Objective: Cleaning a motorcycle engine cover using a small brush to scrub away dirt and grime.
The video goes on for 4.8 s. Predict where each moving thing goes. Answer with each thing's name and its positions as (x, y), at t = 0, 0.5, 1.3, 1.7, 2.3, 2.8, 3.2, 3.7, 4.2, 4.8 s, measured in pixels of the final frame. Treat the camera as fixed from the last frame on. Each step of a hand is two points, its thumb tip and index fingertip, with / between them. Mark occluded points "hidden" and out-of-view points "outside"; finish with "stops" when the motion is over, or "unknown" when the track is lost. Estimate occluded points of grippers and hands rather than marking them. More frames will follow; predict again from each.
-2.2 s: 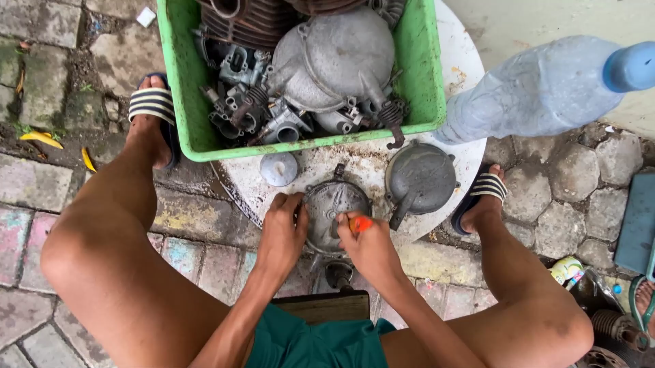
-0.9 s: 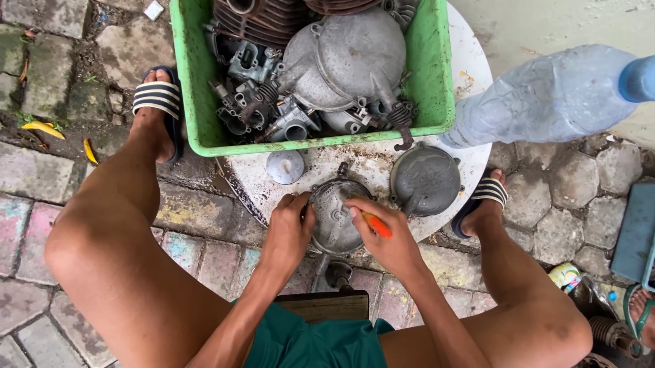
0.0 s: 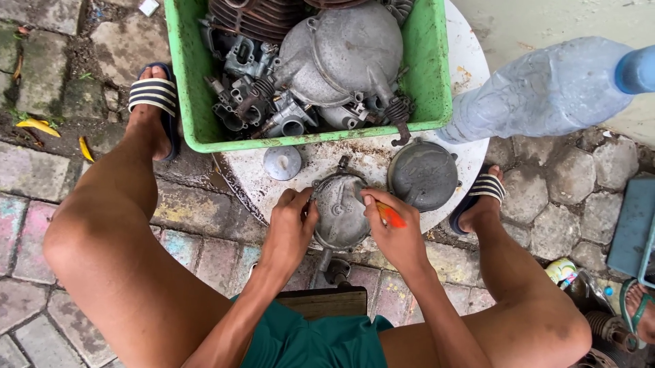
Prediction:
small brush with orange handle: (381, 210) (385, 210) (381, 221) (382, 220) (380, 220) (374, 217) (370, 214) (365, 225) (347, 234) (342, 229)
left hand: (315, 208)/(316, 193) (317, 207)/(318, 192) (320, 209)/(323, 194) (319, 209)/(321, 195) (309, 206)/(310, 191) (304, 207)/(305, 195) (303, 208)/(305, 195) (302, 209)/(305, 195) (303, 210)/(305, 196) (301, 216)/(307, 197)
right hand: (368, 199)/(358, 194) (375, 202)/(362, 206) (366, 214)/(357, 216) (367, 217)/(359, 226) (365, 214)/(356, 215) (361, 210)/(351, 209) (360, 208)/(350, 204) (352, 224)/(346, 234) (332, 235)/(327, 239) (327, 234)/(317, 220)

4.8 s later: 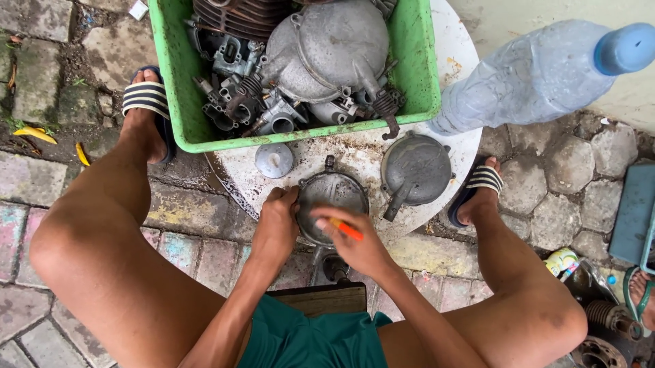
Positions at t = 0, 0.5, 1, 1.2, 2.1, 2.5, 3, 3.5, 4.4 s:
small brush with orange handle: (337, 223) (340, 216) (343, 209) (330, 223) (345, 211) (341, 214) (330, 222) (339, 219) (345, 213)
left hand: (295, 211)/(301, 192) (298, 211)/(305, 192) (299, 213)/(304, 194) (299, 216)/(303, 196) (297, 211)/(303, 193) (294, 222)/(299, 205) (297, 212)/(303, 195) stops
right hand: (321, 228)/(311, 214) (328, 218)/(320, 203) (336, 213)/(327, 197) (318, 228)/(306, 215) (329, 212)/(318, 199) (328, 215)/(316, 210) (321, 227)/(308, 214) (323, 220)/(313, 215) (323, 210)/(317, 214)

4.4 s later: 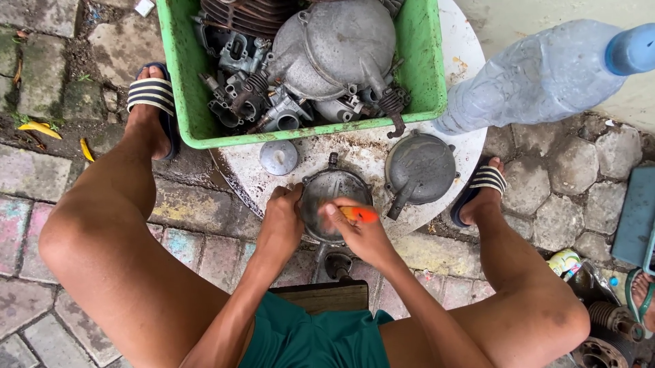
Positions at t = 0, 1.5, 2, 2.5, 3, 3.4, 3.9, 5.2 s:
small brush with orange handle: (349, 213) (353, 208) (347, 213) (345, 217) (341, 223) (345, 216) (352, 220) (379, 204)
left hand: (298, 210)/(307, 191) (304, 206)/(309, 193) (302, 210)/(310, 196) (302, 210)/(309, 196) (303, 208)/(309, 195) (308, 210)/(310, 196) (308, 207)/(309, 193) (312, 204)/(313, 192)
right hand: (327, 209)/(321, 213) (336, 207)/(330, 214) (334, 216)/(329, 218) (328, 221)/(326, 225) (322, 225)/(321, 233) (331, 221)/(327, 221) (337, 221)/(338, 234) (361, 196)/(357, 208)

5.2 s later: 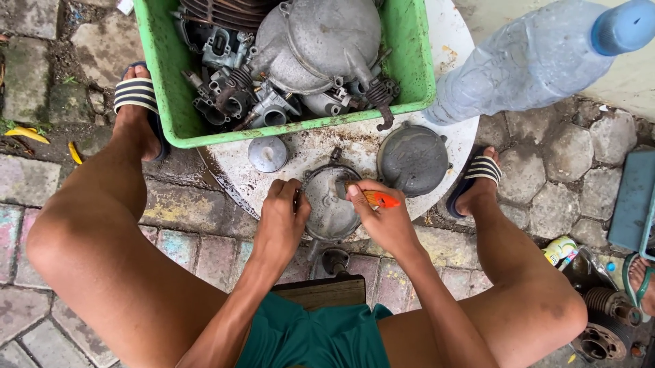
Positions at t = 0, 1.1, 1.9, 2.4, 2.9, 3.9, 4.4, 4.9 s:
small brush with orange handle: (369, 196) (371, 192) (362, 207) (361, 214) (355, 215) (369, 199) (362, 209) (366, 203)
right hand: (351, 190)/(347, 202) (355, 184)/(354, 194) (358, 214)/(344, 207) (336, 215)/(336, 228) (342, 212)/(346, 223) (352, 194)/(351, 205) (342, 214)/(356, 237) (354, 196)/(349, 197)

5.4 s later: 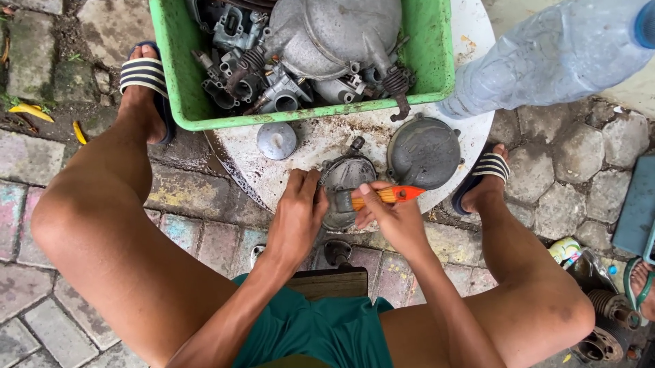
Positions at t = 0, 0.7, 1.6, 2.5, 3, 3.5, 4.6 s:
small brush with orange handle: (379, 196) (388, 189) (364, 202) (361, 218) (376, 236) (357, 230) (375, 214)
right hand: (364, 189)/(355, 196) (387, 178)/(373, 177) (353, 198)/(345, 192) (347, 219)/(336, 218) (359, 246)/(350, 237) (341, 234)/(328, 221) (361, 211)/(353, 200)

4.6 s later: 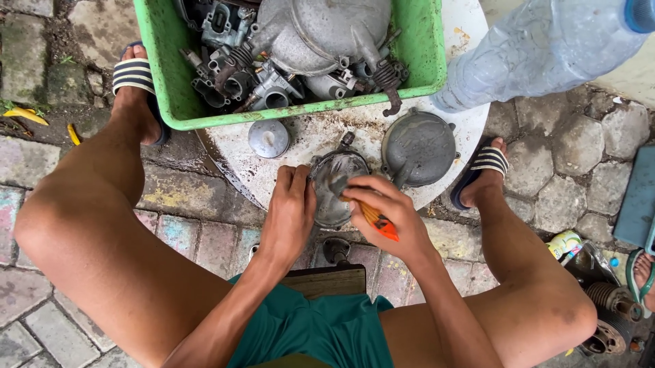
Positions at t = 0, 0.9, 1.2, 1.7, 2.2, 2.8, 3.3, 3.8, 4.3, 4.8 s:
small brush with orange handle: (366, 210) (358, 230) (360, 227) (374, 221) (378, 212) (375, 213) (373, 210) (373, 211) (375, 213) (372, 217)
right hand: (352, 207)/(345, 196) (343, 231)/(332, 230) (345, 227)/(333, 227) (360, 222)/(348, 214) (364, 211)/(354, 205) (363, 215)/(353, 204) (367, 210)/(359, 205) (362, 207)/(357, 202) (358, 212)/(347, 209) (357, 217)/(349, 218)

